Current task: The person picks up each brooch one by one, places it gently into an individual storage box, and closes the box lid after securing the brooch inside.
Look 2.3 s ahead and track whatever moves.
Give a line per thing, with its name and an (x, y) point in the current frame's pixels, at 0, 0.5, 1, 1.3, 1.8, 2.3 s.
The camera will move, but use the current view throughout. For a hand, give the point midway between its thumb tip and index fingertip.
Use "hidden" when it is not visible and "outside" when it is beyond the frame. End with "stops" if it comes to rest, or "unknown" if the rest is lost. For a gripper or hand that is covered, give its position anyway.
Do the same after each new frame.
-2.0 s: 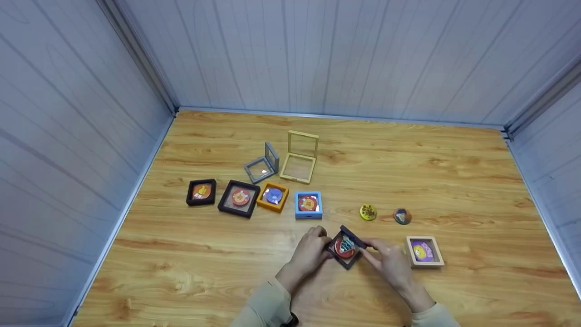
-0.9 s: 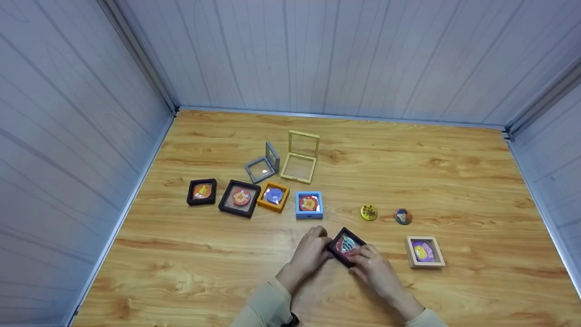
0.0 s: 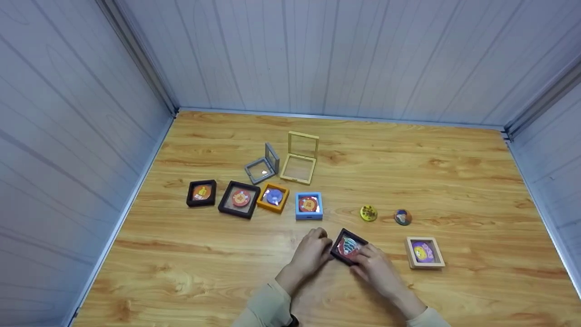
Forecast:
black display box with red and teal brooch: (350, 247) (361, 248) (373, 250) (377, 250) stops
left hand: (330, 248) (328, 244) (317, 233) (305, 219) (286, 194) (271, 165)
right hand: (347, 262) (363, 262) (377, 263) (383, 263) (378, 246) (370, 224)

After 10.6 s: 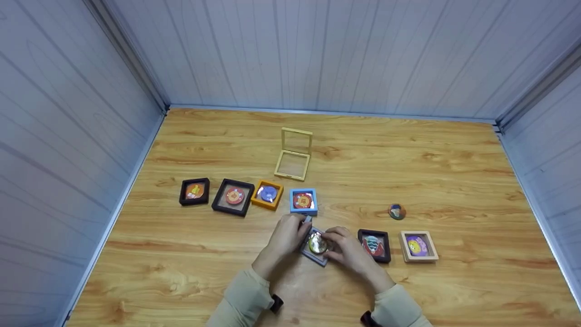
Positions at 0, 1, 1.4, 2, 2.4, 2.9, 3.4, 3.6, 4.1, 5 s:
left hand: (306, 223) (310, 223) (314, 226) (323, 233) (327, 236) (327, 240) (325, 244) (323, 245) (320, 252) (321, 254)

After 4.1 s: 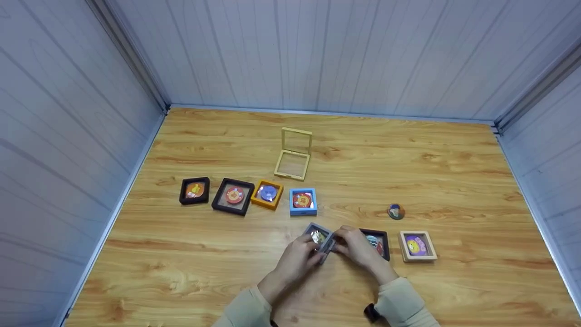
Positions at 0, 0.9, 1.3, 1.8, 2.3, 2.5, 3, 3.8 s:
left hand: (319, 251) (321, 254) (316, 250) (310, 247) (313, 250) (313, 251) (310, 230) (291, 162)
right hand: (328, 240) (328, 241) (329, 241) (330, 242) (341, 234) (352, 227) (381, 213) (389, 209)

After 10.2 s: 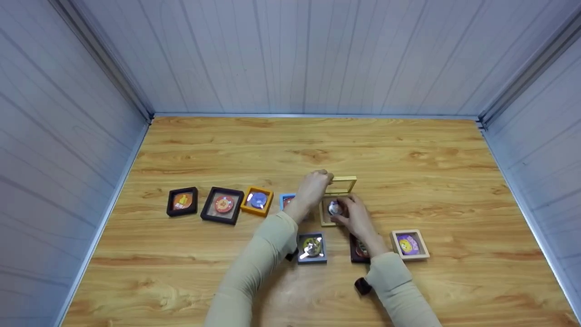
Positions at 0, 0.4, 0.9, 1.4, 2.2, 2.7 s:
left hand: (329, 180) (329, 182) (328, 189) (327, 200) (334, 210) (329, 212)
right hand: (332, 206) (342, 211) (351, 214) (350, 219) stops

